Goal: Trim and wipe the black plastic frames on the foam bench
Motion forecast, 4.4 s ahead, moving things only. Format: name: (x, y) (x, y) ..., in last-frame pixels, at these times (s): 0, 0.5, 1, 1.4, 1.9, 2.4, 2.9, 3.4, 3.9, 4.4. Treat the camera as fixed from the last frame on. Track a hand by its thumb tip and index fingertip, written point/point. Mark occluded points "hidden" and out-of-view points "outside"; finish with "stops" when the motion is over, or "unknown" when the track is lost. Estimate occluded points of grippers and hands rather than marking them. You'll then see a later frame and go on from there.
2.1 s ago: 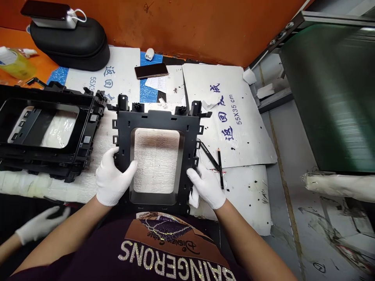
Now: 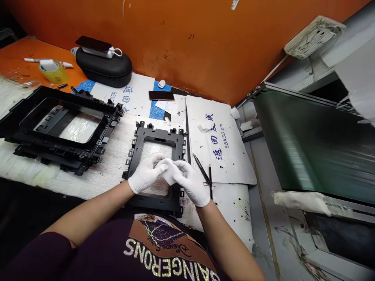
small white wiping pad: (169, 173) (160, 133) (157, 130) (159, 130) (146, 129) (149, 156) (155, 174) (152, 164) (147, 163) (143, 142)
left hand: (167, 165)/(169, 161) (145, 163)/(134, 147) (137, 167)/(136, 147) (137, 164)/(134, 148) (138, 163)/(133, 145) (144, 161)/(129, 142) (146, 180)/(144, 161) (138, 172)/(141, 162) (144, 166)/(146, 159) (140, 176)/(132, 159)
right hand: (170, 175)/(171, 164) (165, 138)/(161, 139) (161, 137)/(154, 135) (166, 139)/(160, 138) (151, 137)/(146, 135) (152, 168)/(144, 167) (157, 177)/(153, 168) (158, 158)/(151, 156) (146, 166)/(144, 156) (139, 147)/(137, 142)

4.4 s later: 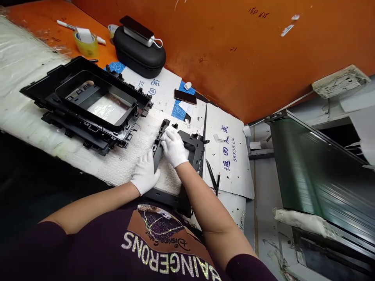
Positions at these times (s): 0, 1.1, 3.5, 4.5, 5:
small white wiping pad: (166, 136) (167, 127) hidden (164, 125) (143, 186)
left hand: (157, 168)/(150, 150) (156, 169)/(150, 149) (155, 166)/(149, 147) (153, 175)/(141, 158) (140, 167)/(138, 156)

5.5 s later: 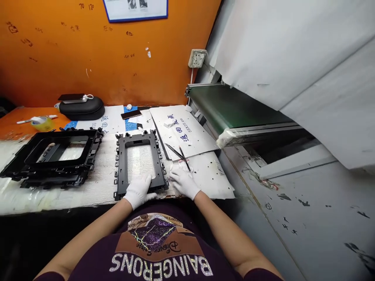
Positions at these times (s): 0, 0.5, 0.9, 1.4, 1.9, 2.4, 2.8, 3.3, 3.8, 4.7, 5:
small white wiping pad: (151, 180) (176, 172) stops
black pencil: (185, 158) (185, 158) (180, 152) (173, 148) (135, 133) (132, 134) (132, 134) (138, 131) (129, 131) (134, 130) (167, 142)
left hand: (154, 192)/(151, 180) (149, 194)/(144, 185) (147, 195)/(144, 186) (134, 176)/(129, 171) (131, 166)/(124, 155) (132, 166)/(126, 156) (131, 167)/(125, 156) (130, 166)/(124, 156) (129, 166)/(124, 156) (129, 165)/(121, 156) (128, 154)/(120, 145)

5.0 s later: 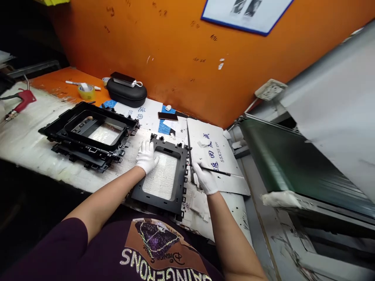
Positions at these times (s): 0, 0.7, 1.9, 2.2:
black pencil: (213, 171) (211, 211) (207, 202) (207, 202)
left hand: (156, 156)/(151, 143) (153, 163)/(145, 148) (149, 171)/(142, 159) (146, 181)/(140, 175)
right hand: (194, 161)/(193, 168) (212, 198)/(205, 192) unknown

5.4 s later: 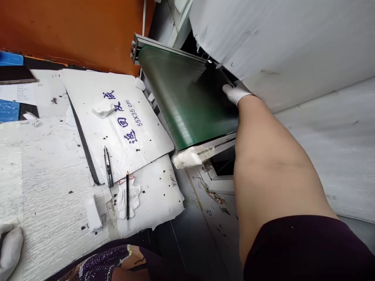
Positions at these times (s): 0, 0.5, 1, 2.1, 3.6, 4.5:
black plastic frame: hidden (201, 94) outside outside outside outside
slim dark utility knife: (108, 166) (108, 166) hidden (109, 158) (80, 167) (79, 167)

